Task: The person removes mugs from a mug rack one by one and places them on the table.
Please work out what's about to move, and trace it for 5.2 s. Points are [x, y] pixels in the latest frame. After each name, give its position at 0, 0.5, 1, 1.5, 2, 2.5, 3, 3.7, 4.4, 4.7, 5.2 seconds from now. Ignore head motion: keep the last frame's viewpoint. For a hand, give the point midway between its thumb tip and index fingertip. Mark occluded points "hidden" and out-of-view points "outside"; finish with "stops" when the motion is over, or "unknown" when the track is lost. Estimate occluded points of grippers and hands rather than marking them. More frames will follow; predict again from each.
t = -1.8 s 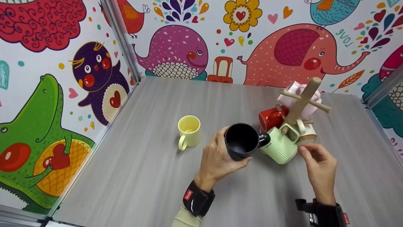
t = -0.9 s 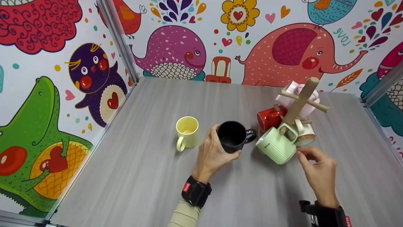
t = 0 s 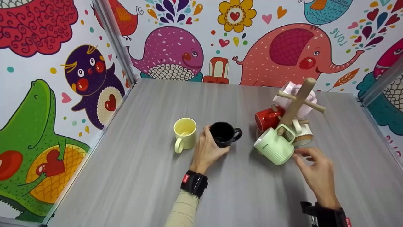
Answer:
left hand: [220, 139] [218, 140] [217, 141] [216, 140] [216, 141] [215, 140] [217, 133] [235, 140] [247, 157] [251, 162] [255, 167]
right hand: [296, 156] [295, 155] [297, 156] [294, 156] [292, 158] [292, 158] [293, 158] [297, 155] [303, 147] [316, 140] [333, 130]

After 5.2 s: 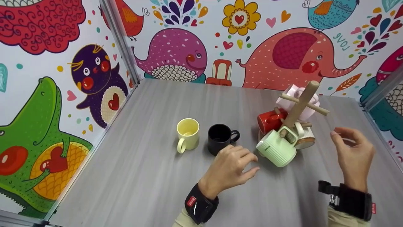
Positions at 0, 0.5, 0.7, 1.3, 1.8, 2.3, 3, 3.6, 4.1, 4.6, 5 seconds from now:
pink mug: [297, 102] [297, 102] [297, 102] [297, 102] [297, 102] [297, 102] [296, 102] [293, 99] [292, 98] [294, 90] [305, 91]
left hand: [257, 168] [264, 177] [264, 178] [267, 186] [270, 195] [270, 194] [268, 192] [268, 190] [267, 190] [264, 188] [262, 187]
right hand: [335, 133] [346, 122] [344, 120] [328, 113] [324, 105] [317, 98] [309, 101] [309, 102] [307, 100] [313, 97] unknown

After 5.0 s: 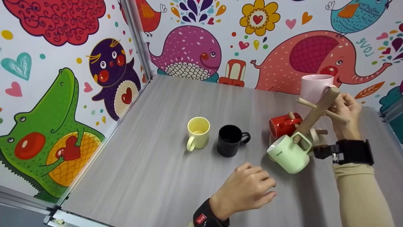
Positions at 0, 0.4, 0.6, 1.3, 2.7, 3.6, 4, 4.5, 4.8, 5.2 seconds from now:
pink mug: [322, 97] [335, 99] [338, 105] [342, 122] [360, 145] [348, 158] [346, 159] [342, 160] [339, 160] [338, 159]
left hand: [271, 193] [274, 194] [273, 194] [272, 194] [270, 192] [272, 189] [270, 182] [267, 170] [265, 165] [264, 158]

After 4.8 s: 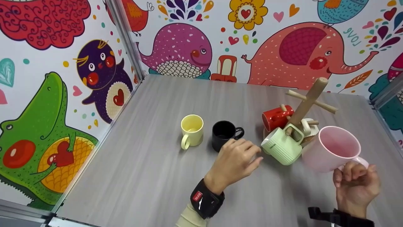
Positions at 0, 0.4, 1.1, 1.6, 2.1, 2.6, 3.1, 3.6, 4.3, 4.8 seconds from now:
pink mug: [331, 149] [330, 148] [324, 148] [300, 147] [286, 147] [280, 148] [274, 148] [270, 148] [269, 148] [262, 143]
left hand: [259, 158] [258, 152] [259, 147] [260, 147] [263, 147] [267, 149] [270, 153] [269, 153] [266, 152] [261, 147]
right hand: [361, 174] [360, 173] [354, 172] [330, 167] [315, 165] [308, 165] [302, 166] [298, 166] [295, 165] [300, 153]

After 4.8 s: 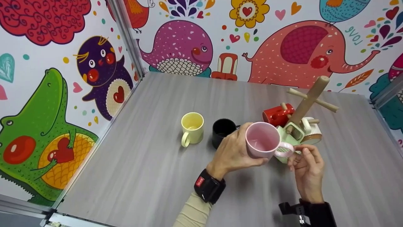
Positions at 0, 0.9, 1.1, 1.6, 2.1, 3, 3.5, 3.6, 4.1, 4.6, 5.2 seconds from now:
pink mug: [263, 141] [230, 124] [222, 121] [197, 113] [178, 110] [160, 116] [166, 122] [167, 123] [170, 125] stops
left hand: [261, 145] [229, 128] [221, 125] [197, 117] [178, 114] [160, 121] [165, 127] [166, 127] [169, 129] stops
right hand: [300, 151] [295, 153] [294, 154] [294, 154] [293, 154] [291, 159] stops

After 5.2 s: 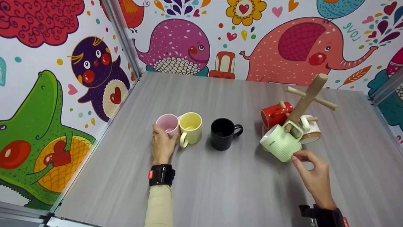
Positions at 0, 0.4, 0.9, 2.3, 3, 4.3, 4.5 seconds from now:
left hand: [166, 131] [166, 132] [168, 122] [227, 142] [255, 161] [278, 195] [278, 196]
right hand: [293, 159] [293, 160] [296, 156] [302, 145] [304, 140] [299, 134] [297, 133]

